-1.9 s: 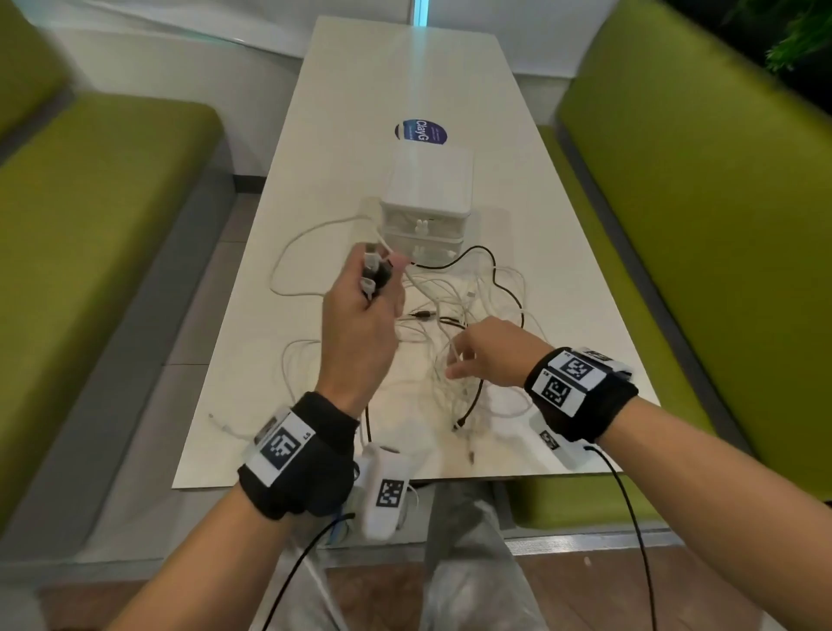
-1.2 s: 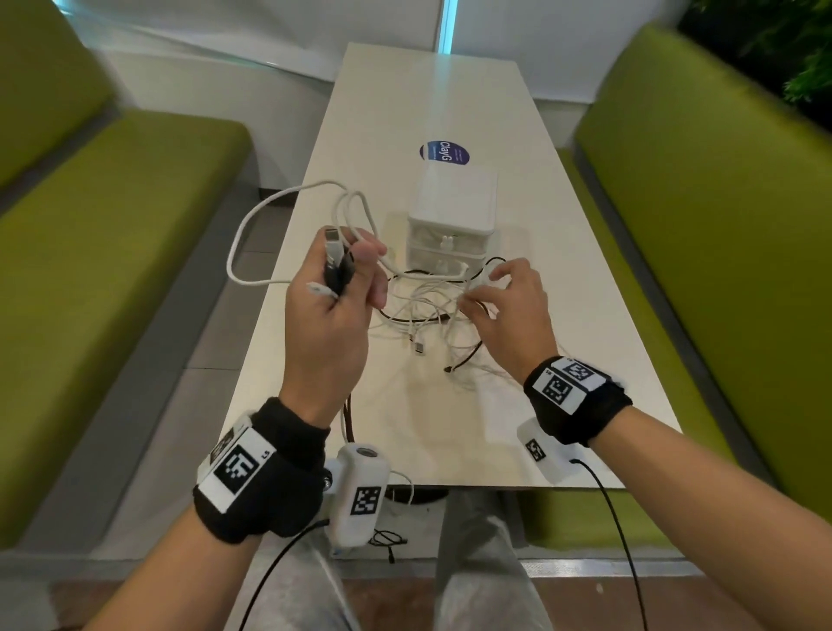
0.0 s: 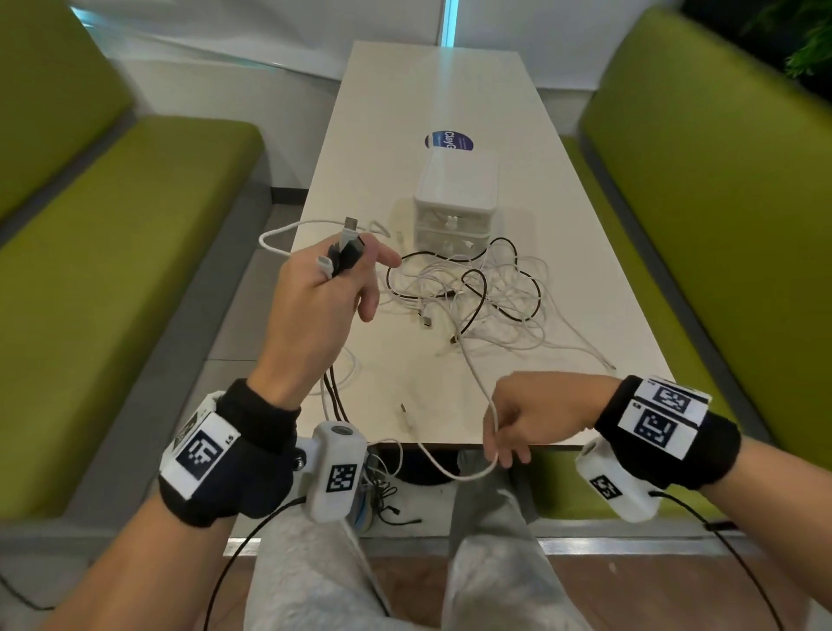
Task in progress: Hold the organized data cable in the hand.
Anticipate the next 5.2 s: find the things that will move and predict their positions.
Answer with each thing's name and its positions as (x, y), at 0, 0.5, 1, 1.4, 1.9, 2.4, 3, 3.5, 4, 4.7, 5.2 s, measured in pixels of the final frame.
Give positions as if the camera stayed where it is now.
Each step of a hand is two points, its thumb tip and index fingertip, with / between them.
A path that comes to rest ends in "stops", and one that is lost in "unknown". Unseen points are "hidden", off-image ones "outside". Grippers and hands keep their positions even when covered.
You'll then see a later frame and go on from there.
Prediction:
bundle of black and white data cables: (343, 254) (371, 283) (365, 262) (357, 276) (398, 280) (409, 301) (413, 289) (418, 320) (402, 299) (334, 334) (252, 344)
left hand: (363, 234)/(388, 268) (402, 259)/(411, 316) (398, 234)/(418, 310) (390, 247)/(411, 311) (423, 275)/(387, 207) (412, 266)/(420, 274) (431, 273)/(440, 261) (415, 283)/(441, 260) (420, 289)/(407, 251) (352, 319)/(393, 328) (261, 325)/(287, 364)
right hand: (498, 442)/(494, 462) (479, 456)/(473, 435) (363, 393)/(354, 364) (351, 378)/(341, 355) (386, 323)/(391, 344) (388, 314)/(389, 337) (403, 306)/(413, 341) (398, 321)/(402, 341) (399, 315)/(409, 343) (345, 369)/(349, 388) (331, 391)/(335, 380)

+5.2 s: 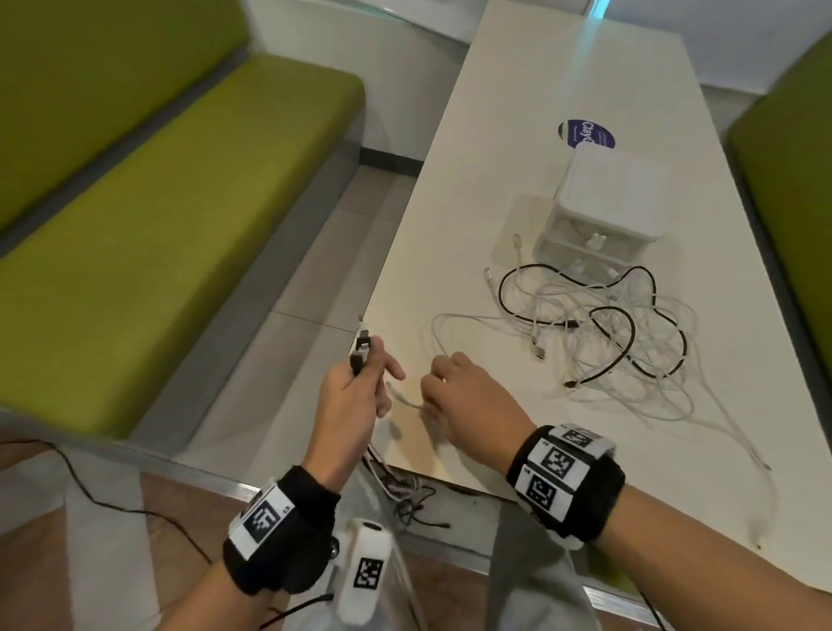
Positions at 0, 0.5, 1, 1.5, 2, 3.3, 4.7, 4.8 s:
bundle of black and white data cables: (361, 354) (403, 345) (484, 361) (493, 362) (499, 328) (548, 319) (604, 319) (594, 310)
loose tangle of white and black cables: (603, 333) (603, 333) (603, 333) (603, 333) (603, 333) (603, 333) (621, 367) (617, 368)
left hand: (376, 335)/(394, 385) (427, 314)/(475, 332) (518, 343)/(549, 327) (527, 344)/(569, 346) (542, 296)/(596, 378) (571, 316)/(554, 353) (650, 337)/(619, 349) (640, 325)/(620, 331)
right hand: (422, 412)/(430, 402) (470, 365)/(450, 358) (524, 384)/(498, 373) (527, 410)/(530, 397) (505, 397)/(529, 416) (583, 352)/(582, 331) (635, 303)/(632, 301) (643, 303)/(633, 307)

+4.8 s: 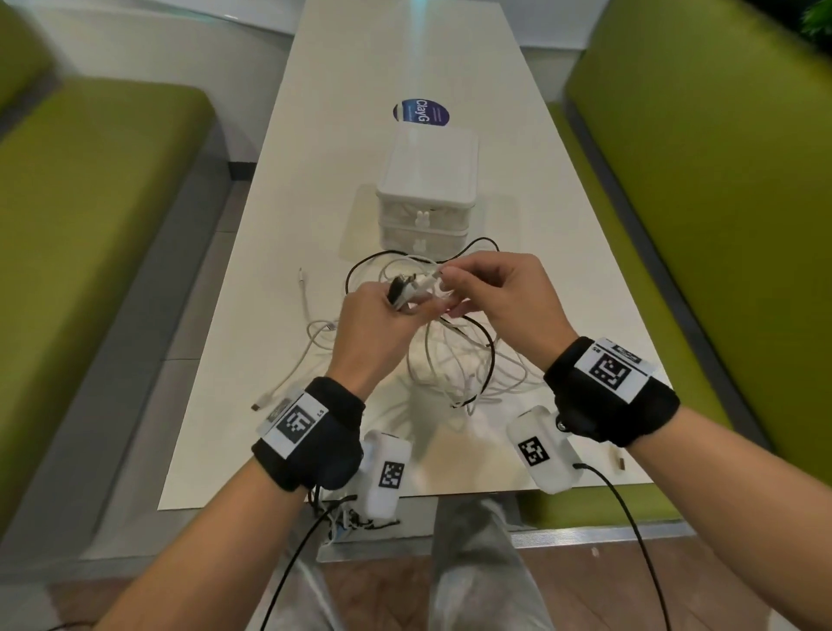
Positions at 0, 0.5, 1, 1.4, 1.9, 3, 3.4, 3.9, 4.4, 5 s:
bundle of black and white data cables: (407, 291) (349, 274) (392, 306) (348, 255) (396, 314) (316, 314) (287, 325) (348, 366) (327, 368) (353, 434)
loose tangle of white and black cables: (455, 338) (440, 324) (439, 311) (434, 322) (437, 313) (433, 308) (409, 331) (415, 335) (423, 339) (441, 347)
left hand: (449, 296)/(438, 305) (405, 265)/(404, 272) (440, 311)/(428, 317) (400, 248)/(393, 261) (435, 312)/(424, 331) (370, 296)/(363, 316) (333, 308)/(334, 326) (394, 373)/(369, 392) (343, 390)/(354, 400) (328, 443)/(347, 478)
right hand: (448, 274)/(442, 279) (427, 319)/(427, 317) (434, 329)/(436, 329) (426, 327)/(428, 325) (431, 329)/(432, 330) (392, 341)/(389, 319) (423, 298)/(423, 314) (436, 297)/(434, 300) (442, 347)/(422, 341) (445, 435)/(414, 435)

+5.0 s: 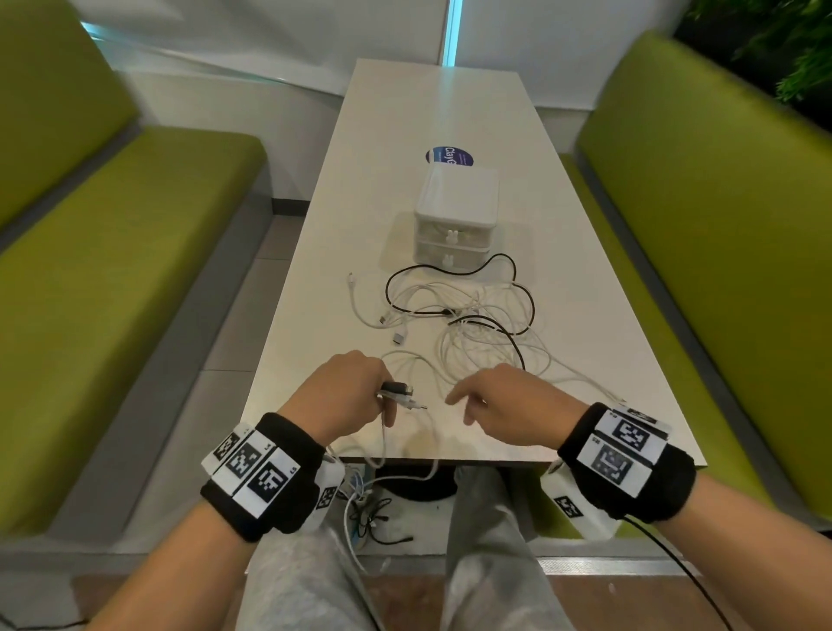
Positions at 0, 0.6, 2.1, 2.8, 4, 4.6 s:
bundle of black and white data cables: (395, 393) (387, 379) (347, 300) (348, 308) (383, 301) (350, 300)
loose tangle of white and black cables: (468, 325) (468, 325) (471, 309) (470, 324) (481, 307) (478, 310)
left hand: (374, 401)/(390, 425) (406, 401)/(404, 409) (372, 290)/(394, 334) (367, 291)/(391, 335) (411, 280)/(405, 330) (369, 283)/(377, 320)
right hand: (470, 398)/(443, 401) (404, 434)/(412, 422) (444, 332)/(437, 337) (505, 294)/(499, 308) (435, 382)/(463, 396) (479, 346)/(484, 368)

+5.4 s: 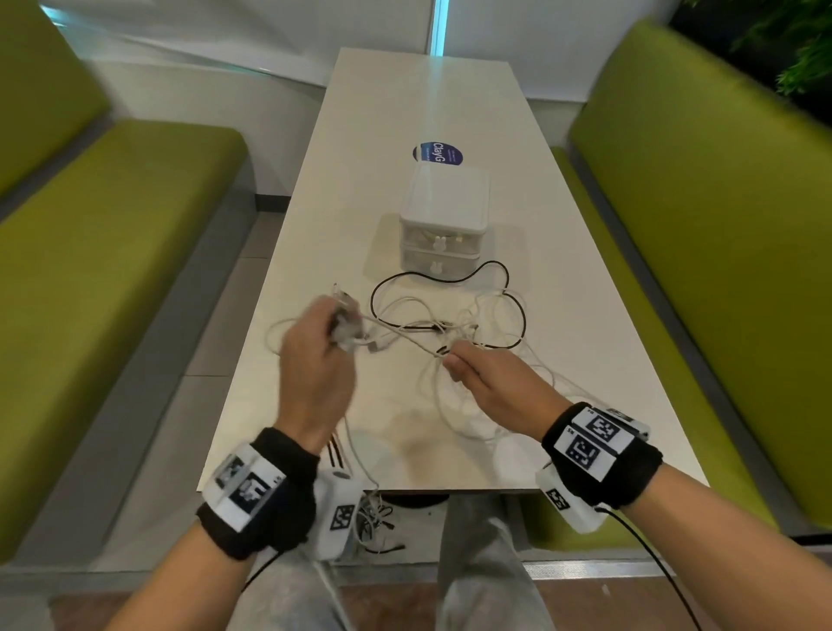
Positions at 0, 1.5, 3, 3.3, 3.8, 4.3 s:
bundle of black and white data cables: (343, 327) (334, 334) (269, 353) (295, 352) (328, 342) (336, 349)
loose tangle of white and black cables: (463, 330) (460, 331) (466, 330) (466, 330) (452, 310) (463, 328)
left hand: (337, 319)/(363, 327) (327, 321)/(351, 283) (298, 312)/(352, 377) (322, 319)/(366, 378) (350, 323)/(370, 369) (368, 328)/(375, 318)
right hand: (445, 360)/(455, 377) (463, 328)/(459, 349) (415, 437)/(414, 442) (404, 358)/(386, 341) (368, 313)/(367, 312) (373, 342)/(375, 340)

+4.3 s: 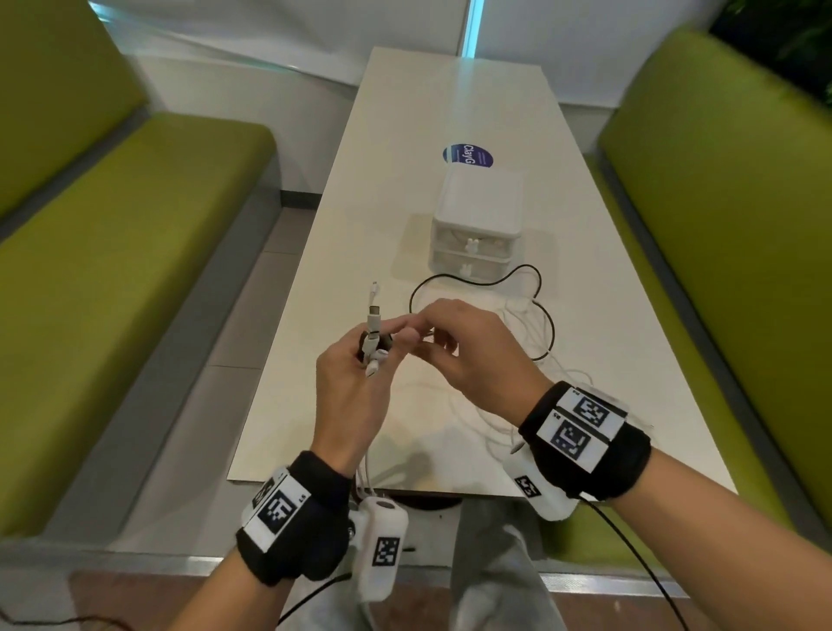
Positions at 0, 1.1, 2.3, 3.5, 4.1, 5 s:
bundle of black and white data cables: (374, 346) (363, 359) (345, 318) (354, 336) (373, 343) (359, 336)
loose tangle of white and black cables: (514, 332) (519, 340) (495, 339) stops
left hand: (408, 327)/(414, 317) (392, 329)/(426, 358) (375, 280)/(397, 330) (307, 268)/(359, 280) (345, 272)/(337, 265) (394, 308)/(429, 362)
right hand: (409, 342)/(411, 340) (441, 375)/(448, 397) (374, 362)/(382, 392) (378, 373)/(382, 396) (384, 370)/(386, 392) (390, 375)/(383, 382)

